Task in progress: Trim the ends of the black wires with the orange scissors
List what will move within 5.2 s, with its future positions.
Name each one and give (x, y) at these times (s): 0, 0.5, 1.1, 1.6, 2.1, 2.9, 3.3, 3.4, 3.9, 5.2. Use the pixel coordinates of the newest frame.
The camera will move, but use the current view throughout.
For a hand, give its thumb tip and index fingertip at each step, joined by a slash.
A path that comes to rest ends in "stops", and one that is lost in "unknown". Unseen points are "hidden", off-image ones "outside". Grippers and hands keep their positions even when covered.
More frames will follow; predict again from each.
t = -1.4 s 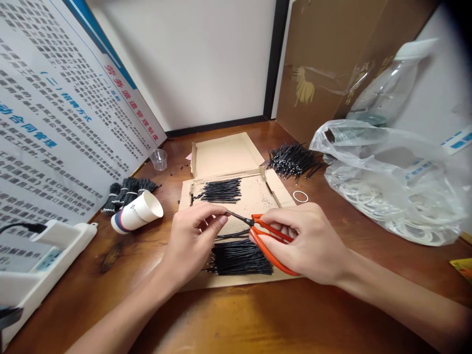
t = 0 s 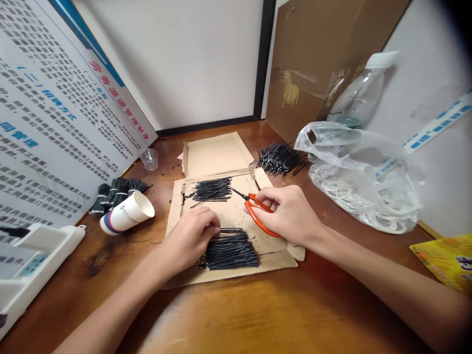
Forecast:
orange-handled scissors: (255, 206) (250, 221) (249, 226) (250, 219) (248, 226) (249, 218) stops
short black wire: (227, 230) (215, 206) (214, 212) (215, 210) (215, 210) (213, 211) (212, 202) (216, 200) hidden hidden
left hand: (215, 224)/(218, 232) (215, 212)/(221, 217) (215, 216)/(222, 221) (213, 214)/(218, 215) (214, 215)/(215, 218) (212, 213)/(215, 215) (206, 210)/(211, 210) (208, 213)/(216, 214) (220, 228)/(221, 235) (221, 233)/(225, 236)
right hand: (250, 206)/(260, 213) (247, 222)/(251, 225) (248, 226)/(248, 230) (247, 218)/(253, 226) (246, 223)/(248, 225) (248, 215)/(249, 219) (249, 211)/(254, 217) (248, 211)/(254, 218) (248, 213)/(256, 221) (247, 214)/(256, 222)

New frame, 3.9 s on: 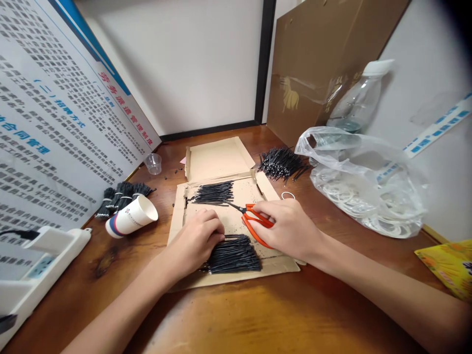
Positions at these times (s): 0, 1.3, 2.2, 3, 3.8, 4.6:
orange-handled scissors: (251, 218) (252, 219) (251, 220) (251, 221) (251, 231) (253, 216)
short black wire: (231, 235) (232, 236) (231, 244) (223, 226) (218, 216) (217, 222)
left hand: (222, 232)/(224, 239) (224, 237)/(228, 240) (230, 245)/(232, 250) (225, 226)/(230, 230) (219, 219)/(224, 223) (213, 217)/(217, 217)
right hand: (251, 216)/(258, 225) (249, 218)/(259, 225) (249, 219)/(252, 223) (250, 220)/(257, 227) (250, 229)/(247, 230) (250, 214)/(259, 222)

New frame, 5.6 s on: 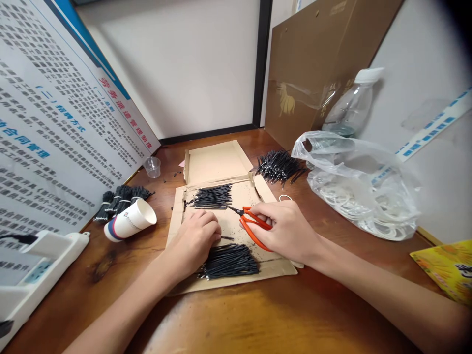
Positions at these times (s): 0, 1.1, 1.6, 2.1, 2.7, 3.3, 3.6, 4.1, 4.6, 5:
orange-handled scissors: (250, 221) (248, 230) (248, 232) (249, 232) (248, 232) (248, 233) (249, 228) (249, 225) stops
short black wire: (225, 238) (218, 217) (218, 217) (216, 217) (216, 218) (216, 219) (215, 216) (221, 234) (222, 235) (216, 209)
left hand: (219, 231)/(218, 239) (218, 220)/(223, 223) (217, 219)/(222, 225) (216, 219)/(223, 226) (216, 220)/(224, 225) (217, 220)/(224, 226) (212, 217)/(222, 221) (220, 229)/(227, 230) (218, 230)/(225, 231) (216, 230)/(224, 229)
right hand: (247, 218)/(253, 224) (249, 228)/(250, 230) (248, 230)/(246, 231) (249, 230)/(250, 236) (249, 228)/(247, 232) (248, 230)/(249, 233) (249, 224)/(250, 228) stops

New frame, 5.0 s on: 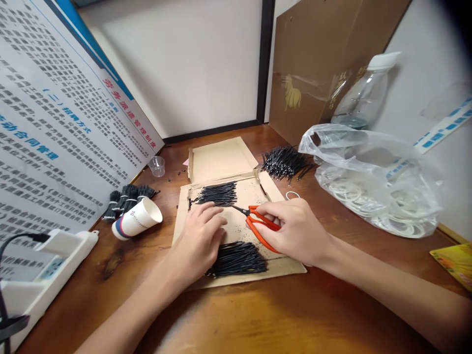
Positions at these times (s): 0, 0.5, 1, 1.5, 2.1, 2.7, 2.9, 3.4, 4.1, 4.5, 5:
orange-handled scissors: (255, 221) (256, 222) (256, 226) (255, 230) (254, 229) (255, 222) (256, 223) (255, 221) (256, 221) (256, 224) (255, 231)
short black wire: hidden (230, 247) (226, 224) (219, 216) (221, 216) (228, 236) (225, 209) (217, 209) hidden hidden hidden
short black wire: hidden hidden hidden hidden hidden hidden hidden (235, 245) (234, 237) (222, 221) (222, 219)
left hand: (222, 228)/(230, 226) (232, 241)/(231, 249) (223, 224)/(227, 224) (219, 218)/(222, 222) (220, 217)/(224, 222) (225, 230)/(230, 232) (222, 229)/(230, 229) (232, 243)/(233, 249) (226, 236)/(228, 245) (220, 224)/(228, 223) (222, 220)/(224, 226)
right hand: (255, 219)/(258, 222) (255, 219)/(258, 223) (257, 225)/(257, 226) (256, 228)/(253, 228) (253, 225)/(251, 226) (255, 220)/(259, 225) (253, 220)/(258, 224) (255, 220)/(260, 225) (255, 219)/(261, 226) (256, 222)/(260, 227) (255, 229)/(254, 230)

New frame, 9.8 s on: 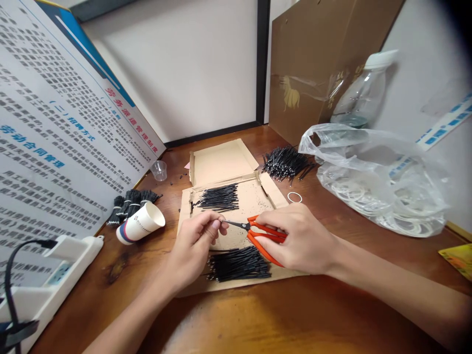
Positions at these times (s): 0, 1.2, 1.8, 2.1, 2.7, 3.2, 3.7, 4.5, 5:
orange-handled scissors: (257, 235) (257, 225) (257, 224) (257, 224) (258, 227) (257, 231) stops
short black wire: (222, 222) (227, 231) (217, 211) hidden hidden hidden hidden hidden hidden
short black wire: hidden (231, 247) (231, 247) (235, 246) (230, 231) (220, 217) (223, 220) stops
left hand: (222, 220)/(226, 230) (221, 226)/(227, 229) (229, 239)/(232, 242) (230, 242)/(231, 250) (224, 232)/(228, 235) (218, 219)/(218, 220) (223, 223)/(220, 223) (224, 222)/(223, 224) (223, 223)/(223, 227)
right hand: (258, 232)/(257, 235) (257, 222)/(264, 229) (258, 222)/(262, 226) (258, 222)/(262, 227) (259, 225)/(263, 230) (258, 228)/(257, 231) (256, 230)/(259, 235) (258, 232)/(263, 238) (258, 230)/(264, 238)

